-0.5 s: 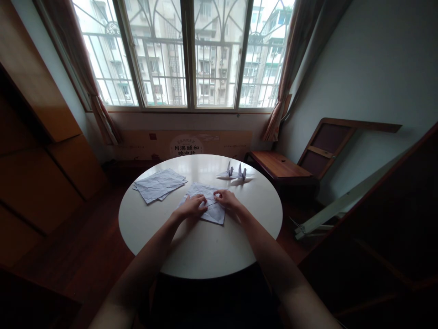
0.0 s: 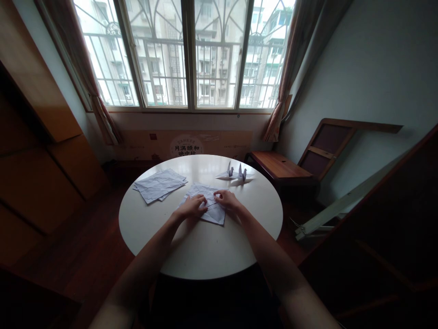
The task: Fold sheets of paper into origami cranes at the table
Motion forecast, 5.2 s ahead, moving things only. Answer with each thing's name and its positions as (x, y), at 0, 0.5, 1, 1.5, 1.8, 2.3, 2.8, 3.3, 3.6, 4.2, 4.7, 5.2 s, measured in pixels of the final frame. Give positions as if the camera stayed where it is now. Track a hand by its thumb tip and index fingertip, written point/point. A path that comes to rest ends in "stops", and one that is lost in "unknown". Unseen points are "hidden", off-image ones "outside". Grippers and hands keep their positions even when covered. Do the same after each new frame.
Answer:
left hand: (207, 209)/(207, 205) (207, 207)/(207, 202) (199, 194)/(196, 188) (199, 195)/(196, 189) (208, 203)/(209, 198) (205, 205)/(208, 200) (204, 205)/(207, 200) (205, 206)/(207, 206) (206, 207)/(207, 206) (204, 205)/(207, 200) (204, 205)/(207, 203) (203, 190)/(199, 202)
right hand: (215, 198)/(214, 195) (215, 198)/(214, 195) (215, 198)/(214, 195) (215, 198)/(214, 195) (216, 196)/(214, 195) (211, 199)/(209, 194) (213, 198)/(211, 195) (212, 198)/(209, 195) (212, 198)/(209, 196) (214, 192)/(213, 189) (229, 184)/(224, 180) (229, 181)/(223, 189)

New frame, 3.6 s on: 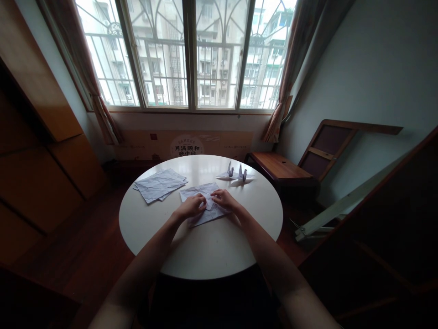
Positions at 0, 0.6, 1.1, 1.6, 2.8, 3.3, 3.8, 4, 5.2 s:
left hand: (206, 207)/(207, 206) (204, 205)/(206, 201) (204, 205)/(207, 203) (203, 190)/(199, 202) (191, 194)/(186, 189) (193, 199)/(188, 193) (190, 193)/(193, 189) (191, 189)/(192, 184) (193, 196)/(195, 193)
right hand: (212, 199)/(209, 196) (214, 193)/(213, 190) (229, 185)/(224, 180) (229, 182)/(223, 189) (224, 190)/(224, 185) (221, 193)/(221, 188) (221, 193)/(221, 188) (222, 192)/(223, 184) (229, 192)/(227, 187)

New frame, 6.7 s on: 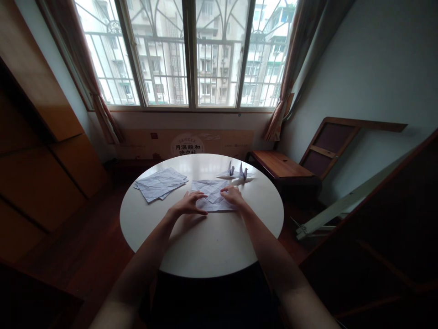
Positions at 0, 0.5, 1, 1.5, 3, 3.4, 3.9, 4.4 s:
left hand: (207, 215)/(207, 197) (207, 215)/(208, 201) (209, 214)/(210, 209) (202, 198)/(204, 200) (186, 196)/(185, 183) (204, 202)/(208, 197) (201, 200)/(204, 196) (203, 204)/(205, 197)

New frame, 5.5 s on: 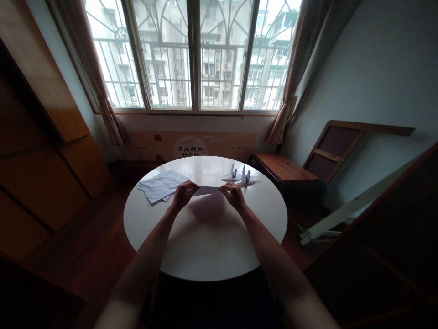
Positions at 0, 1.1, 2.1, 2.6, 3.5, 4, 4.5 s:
creased white paper sheet: (208, 196) (209, 204) (210, 203) (209, 205) (209, 200) stops
left hand: (199, 187)/(198, 189) (199, 198)/(201, 194) (208, 209)/(210, 194) (203, 205)/(206, 189) (203, 192)/(206, 192) (205, 201)/(208, 199) (208, 206)/(212, 204)
right hand: (219, 189)/(218, 190) (221, 194)/(222, 195) (215, 195)/(220, 198) (214, 196)/(217, 199) (233, 178)/(223, 185) (237, 178)/(227, 182) (215, 189)/(212, 200)

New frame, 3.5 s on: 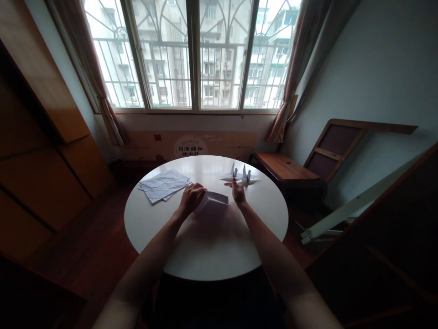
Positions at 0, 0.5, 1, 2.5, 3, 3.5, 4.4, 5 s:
left hand: (203, 192)/(207, 191) (206, 201)/(209, 199) (209, 205)/(213, 204) (206, 204)/(209, 203) (196, 200)/(196, 199) (191, 198)/(190, 195) (185, 201)/(188, 197) (205, 204)/(208, 203)
right hand: (234, 178)/(224, 184) (238, 177)/(227, 181) (216, 189)/(213, 199) (216, 196)/(216, 200) stops

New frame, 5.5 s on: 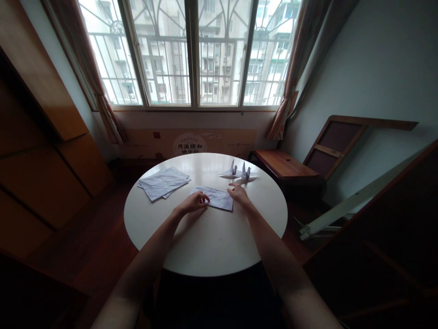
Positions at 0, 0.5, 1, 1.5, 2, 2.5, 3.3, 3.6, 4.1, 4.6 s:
right hand: (227, 190)/(228, 185) (224, 187)/(221, 185) (219, 193)/(216, 192) (215, 196)/(213, 195) (216, 203)/(210, 196) (216, 200)/(212, 200) unknown

